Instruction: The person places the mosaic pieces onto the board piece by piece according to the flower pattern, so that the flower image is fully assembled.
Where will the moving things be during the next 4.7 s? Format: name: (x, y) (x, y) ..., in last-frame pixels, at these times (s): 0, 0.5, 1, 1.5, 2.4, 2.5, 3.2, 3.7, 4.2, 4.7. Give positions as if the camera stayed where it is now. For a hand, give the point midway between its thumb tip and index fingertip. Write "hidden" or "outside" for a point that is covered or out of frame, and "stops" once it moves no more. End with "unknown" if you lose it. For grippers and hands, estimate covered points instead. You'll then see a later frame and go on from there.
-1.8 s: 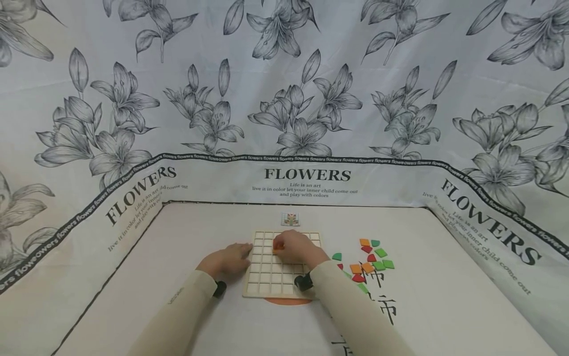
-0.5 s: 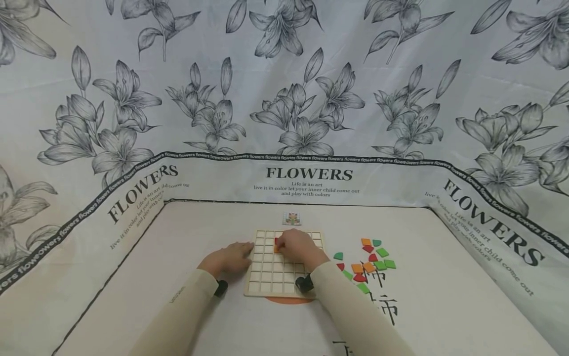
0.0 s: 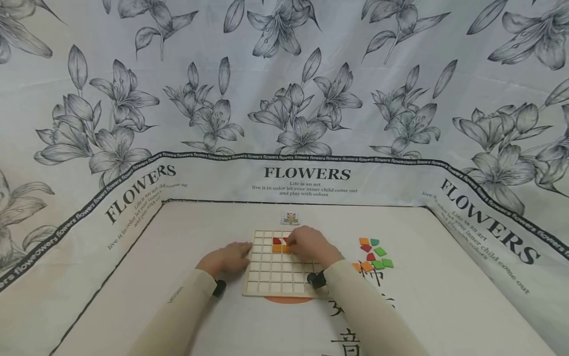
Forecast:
orange square tile: (357, 266) (357, 266) (357, 266) (356, 266) (355, 266) (355, 266) (350, 258) (329, 253) (308, 251) (295, 255)
right hand: (297, 246) (322, 241) (340, 252) (356, 262) (363, 266) (363, 265) (357, 260) (337, 254) (316, 253) (301, 256)

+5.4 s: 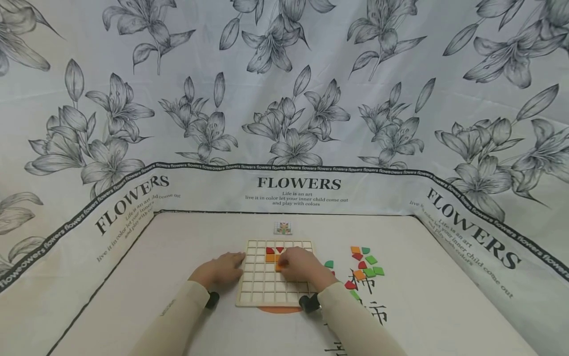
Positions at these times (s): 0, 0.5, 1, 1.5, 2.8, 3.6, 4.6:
teal quarter-circle tile: (329, 264) (329, 264) (329, 264) hidden (328, 263) (324, 261) (303, 260)
right hand: (289, 267) (288, 266) (294, 263) (315, 259) (337, 262) (332, 260) (309, 257)

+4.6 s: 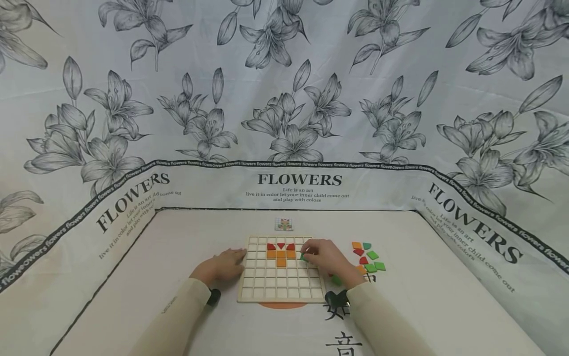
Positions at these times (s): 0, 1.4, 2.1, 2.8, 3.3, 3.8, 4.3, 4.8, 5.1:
teal quarter-circle tile: (304, 257) (291, 262) stops
teal quarter-circle tile: (366, 245) (366, 245) (366, 245) (366, 245) (366, 245) (366, 245) (365, 244) (361, 241) (345, 238)
right hand: (310, 254) (301, 259) (300, 262) (323, 251) (353, 242) (375, 243) (374, 247) (369, 242) (351, 239)

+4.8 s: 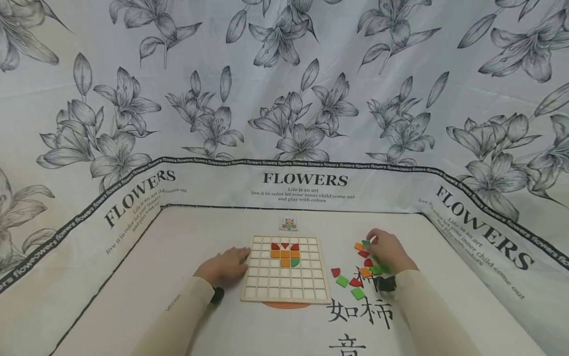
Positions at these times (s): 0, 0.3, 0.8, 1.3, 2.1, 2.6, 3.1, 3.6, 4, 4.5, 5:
teal quarter-circle tile: (366, 242) (350, 239) (323, 239) (298, 249) (277, 260) stops
right hand: (374, 244) (356, 240) (329, 237) (306, 247) (284, 254) (279, 256) (278, 261) (282, 262) (289, 261) (314, 251) (347, 243)

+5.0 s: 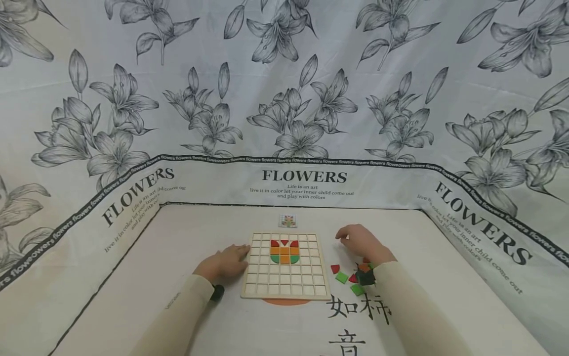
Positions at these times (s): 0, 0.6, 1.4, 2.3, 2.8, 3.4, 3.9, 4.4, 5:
green square tile: (377, 254) (377, 254) (374, 253) (327, 248) (311, 254) (294, 263) (286, 270) stops
right hand: (347, 239) (382, 251) (382, 251) (334, 250) (317, 255) (301, 264) (294, 270) (292, 270) (297, 267)

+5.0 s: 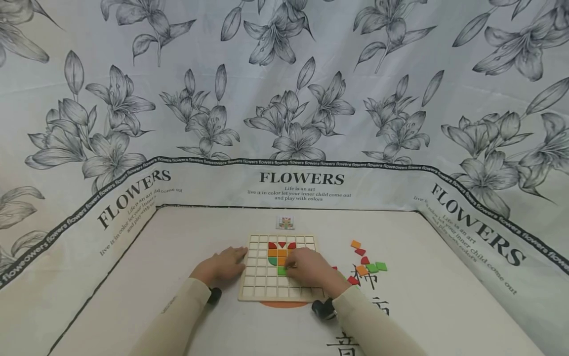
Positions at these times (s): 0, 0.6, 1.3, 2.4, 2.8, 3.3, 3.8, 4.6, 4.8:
red quarter-circle tile: (365, 260) (365, 260) (365, 260) (365, 260) (363, 259) (362, 260) (332, 259) (298, 266) (295, 269)
right hand: (294, 269) (327, 258) (359, 262) (371, 262) (370, 262) (370, 260) (338, 255) (307, 261) (304, 264)

